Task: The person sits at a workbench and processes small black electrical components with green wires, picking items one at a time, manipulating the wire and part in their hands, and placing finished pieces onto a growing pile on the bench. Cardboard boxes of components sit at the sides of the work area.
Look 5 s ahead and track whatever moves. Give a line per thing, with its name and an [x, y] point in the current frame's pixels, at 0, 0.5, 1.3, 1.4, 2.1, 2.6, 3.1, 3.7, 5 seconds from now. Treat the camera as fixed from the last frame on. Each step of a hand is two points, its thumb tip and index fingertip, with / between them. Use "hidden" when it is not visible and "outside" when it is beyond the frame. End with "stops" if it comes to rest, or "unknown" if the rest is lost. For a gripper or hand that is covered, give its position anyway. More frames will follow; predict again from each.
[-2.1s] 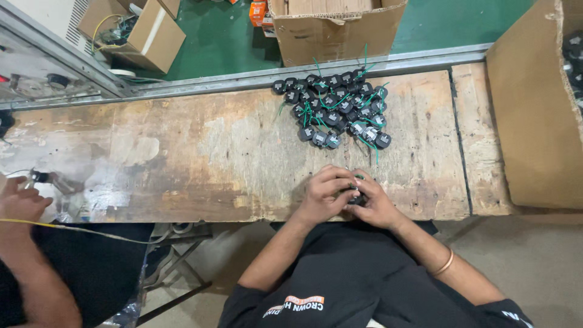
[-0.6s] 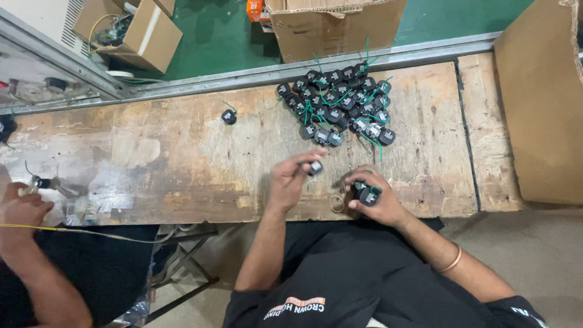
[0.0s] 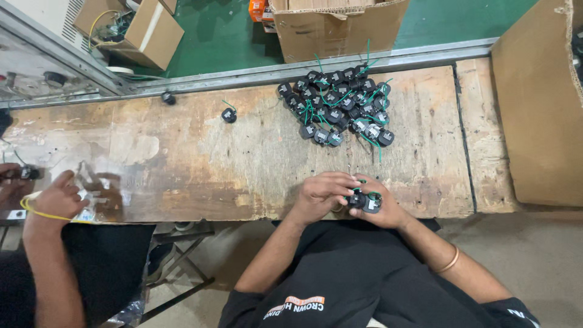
black component with green wire: [372, 204] [374, 205] [392, 184] [389, 187] [388, 187] [390, 184] [387, 185] [390, 186] hidden
black component with green wire: [356, 200] [358, 203] [378, 173] [375, 177] [374, 176] [376, 174] [374, 176] [376, 178] hidden
black component with green wire: [229, 115] [229, 115] [233, 108] [267, 111] [295, 140] [294, 126] [294, 126] [294, 126] [303, 152]
black component with green wire: hidden [205, 112] hidden hidden hidden [302, 168] [362, 194] [360, 191] hidden
left hand: [347, 199]/[349, 193] [358, 194]/[351, 188] [257, 121]/[253, 108] [271, 129]/[276, 118] [292, 146]/[287, 131] [306, 160]/[306, 153] [351, 185]/[358, 180] [346, 182]/[338, 176] [307, 154]/[305, 148]
right hand: [353, 213]/[353, 195] [357, 220]/[350, 196] [375, 187]/[369, 167] [372, 190]/[367, 170] [369, 190]/[366, 170] [373, 186]/[367, 167] [367, 190]/[363, 173] [369, 191]/[367, 175] [391, 181]/[399, 152]

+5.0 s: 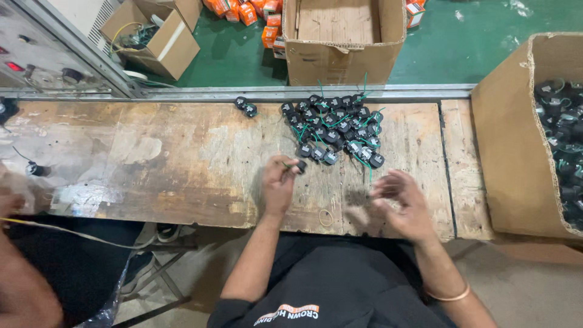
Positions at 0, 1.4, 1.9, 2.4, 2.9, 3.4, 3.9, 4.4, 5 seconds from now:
black component with green wire: [298, 167] [349, 199] [355, 202] hidden hidden hidden hidden hidden hidden
black component with green wire: hidden [281, 154] [347, 196] [353, 196] [346, 205] [351, 196] [348, 202] hidden hidden
black component with green wire: hidden hidden hidden hidden hidden [262, 171] [338, 201] [353, 195] [355, 206]
black component with green wire: hidden hidden hidden hidden hidden [278, 147] [278, 147] [278, 147] [313, 189]
left hand: [301, 170]/[300, 164] [282, 147]/[280, 139] [339, 200]/[339, 193] [268, 128]/[259, 118] [292, 153]/[292, 134] [260, 168]/[251, 158] [330, 198]/[330, 192] [287, 166]/[284, 164] [314, 188]/[312, 181]
right hand: [379, 203]/[388, 175] [339, 207]/[337, 182] [339, 210]/[341, 196] [340, 204]/[346, 187] [335, 206]/[331, 199] [337, 203]/[337, 188] [335, 213]/[336, 192] [340, 208]/[347, 192] [335, 212]/[336, 188]

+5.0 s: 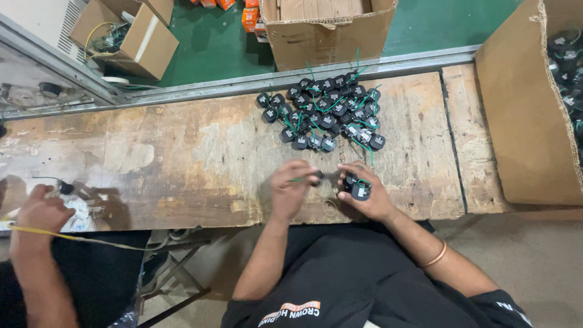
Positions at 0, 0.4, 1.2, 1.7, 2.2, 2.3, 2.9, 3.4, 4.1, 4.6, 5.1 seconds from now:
black component with green wire: [361, 190] [364, 191] [388, 178] hidden hidden hidden hidden hidden hidden hidden hidden
black component with green wire: [315, 178] [347, 186] [375, 168] hidden hidden hidden hidden hidden hidden hidden hidden
black component with green wire: [300, 142] [300, 142] [300, 142] [304, 151] [320, 177] [347, 199] [350, 204] [355, 202] hidden hidden hidden
black component with green wire: [287, 135] [287, 135] [291, 137] [294, 138] [290, 140] [290, 140] [290, 140] [295, 141] [356, 197] [357, 194] [362, 192]
black component with green wire: hidden hidden hidden hidden [276, 132] [276, 132] [276, 132] [276, 132] [276, 132] [276, 132] [292, 157]
left hand: [316, 177]/[314, 170] [333, 188]/[338, 183] [306, 150]/[292, 131] [310, 153]/[300, 146] [325, 168]/[321, 166] [350, 185]/[350, 182] [356, 199]/[348, 191] [307, 152]/[301, 139] [354, 189]/[354, 180] [341, 177]/[329, 175] [304, 152]/[298, 138]
right hand: [340, 198]/[339, 174] [343, 199]/[345, 177] [370, 187]/[366, 168] [533, 172]/[558, 153] [471, 175]/[505, 147] [395, 201]/[402, 163] [350, 208]/[345, 187] [349, 204]/[343, 190] [354, 203]/[351, 186] [349, 202]/[351, 187] [351, 198]/[346, 187]

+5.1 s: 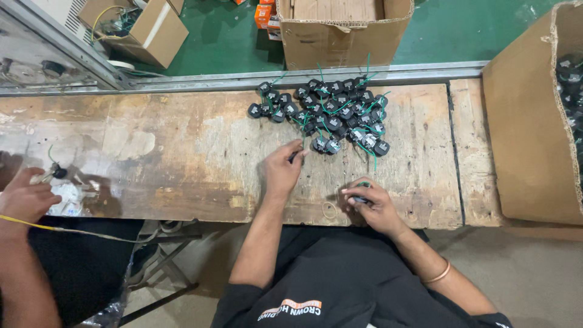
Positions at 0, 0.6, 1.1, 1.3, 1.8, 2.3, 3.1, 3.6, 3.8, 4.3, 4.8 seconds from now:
black component with green wire: [293, 157] [359, 195] [378, 196] [363, 211] [371, 204] [370, 205] [386, 195] [387, 195] [386, 194] [380, 199] [375, 207]
black component with green wire: [255, 110] [255, 110] [259, 110] [261, 110] [261, 141] [347, 194] [374, 185] [379, 182] [378, 181] [371, 185] [370, 191]
black component with green wire: hidden hidden hidden hidden [273, 131] [273, 132] [277, 143] [278, 149] [285, 154] [305, 170] [305, 170]
black component with green wire: hidden hidden hidden hidden [287, 124] [287, 124] [287, 124] [290, 152] [296, 157] [357, 199] [355, 197]
left hand: [306, 153]/[300, 139] [350, 195]/[348, 188] [282, 126]/[267, 114] [277, 129]/[259, 107] [267, 137]/[261, 133] [341, 173]/[338, 168] [297, 143]/[287, 132] [284, 147]/[282, 139] [288, 149]/[290, 143] [356, 185]/[358, 181] [354, 189]/[341, 184]
right hand: [349, 202]/[345, 190] [349, 207]/[353, 188] [357, 203]/[366, 192] [344, 215]/[356, 206] [348, 207]/[361, 200] [350, 209]/[354, 180] [368, 199]/[367, 179] [371, 198]/[370, 175] [371, 197]/[370, 174] [361, 204]/[362, 179] [353, 205]/[365, 184]

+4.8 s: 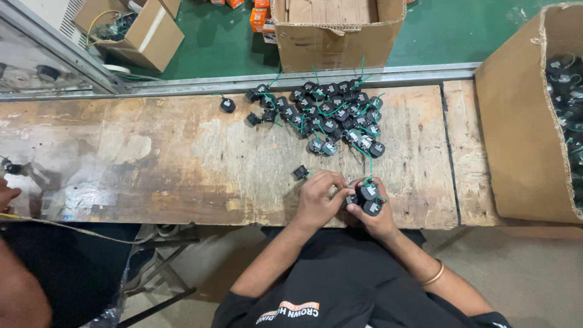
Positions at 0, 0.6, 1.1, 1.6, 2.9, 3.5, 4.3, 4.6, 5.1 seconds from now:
black component with green wire: [372, 208] [389, 184] [383, 194] [381, 202] hidden hidden hidden hidden hidden
black component with green wire: [367, 192] [384, 176] [375, 182] [375, 188] hidden hidden hidden hidden hidden
black component with green wire: [301, 172] [294, 178] [353, 198] [350, 205] hidden hidden hidden hidden hidden
black component with green wire: [352, 199] [368, 180] [357, 183] [354, 188] hidden hidden hidden hidden hidden
black component with green wire: hidden hidden hidden hidden [282, 153] [353, 198] [362, 208] [364, 192] [368, 197]
black component with green wire: hidden hidden hidden hidden [308, 140] [308, 140] [312, 154] [306, 165] [356, 192]
left hand: [351, 191]/[338, 186] [296, 173]/[298, 167] [336, 189]/[347, 182] [350, 198]/[338, 192] [281, 148]/[283, 144] [349, 199]/[342, 192] [319, 154]/[314, 142] [306, 158]/[309, 143] [344, 189]/[348, 181]
right hand: [350, 207]/[361, 185] [382, 188]/[379, 171] [364, 199]/[365, 176] [360, 206]/[367, 184] [518, 184]/[566, 166] [344, 208]/[348, 195] [350, 210]/[349, 203] [352, 204]/[354, 181] [354, 204]/[355, 187]

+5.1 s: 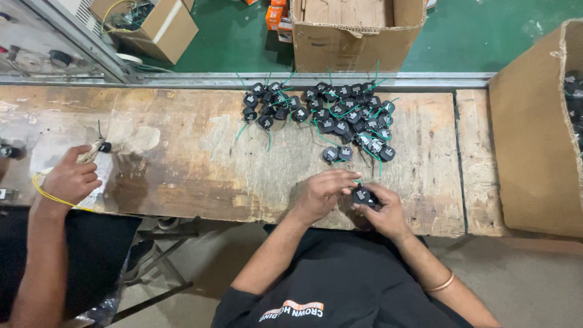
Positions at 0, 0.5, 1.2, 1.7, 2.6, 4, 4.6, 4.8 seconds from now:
black component with green wire: [361, 195] [368, 200] [363, 200] [368, 199] [367, 196] [373, 191] hidden hidden
black component with green wire: [330, 154] [330, 154] [329, 160] [279, 160] [358, 210] [384, 202] [370, 210] [372, 212]
black component with green wire: [344, 153] [344, 153] [344, 153] [344, 153] [344, 153] [331, 165] [369, 193] [366, 199]
left hand: [350, 192]/[354, 184] [366, 194]/[350, 192] [330, 167]/[329, 150] [282, 160]/[283, 150] [356, 205]/[348, 198] [317, 173]/[320, 171] [356, 202]/[353, 195] [354, 193]/[347, 188]
right hand: [357, 208]/[360, 190] [364, 207]/[362, 190] [355, 208]/[351, 200] [357, 201]/[356, 195] [349, 217]/[352, 202] [361, 204]/[364, 179] [353, 211]/[357, 193] [353, 212]/[356, 194]

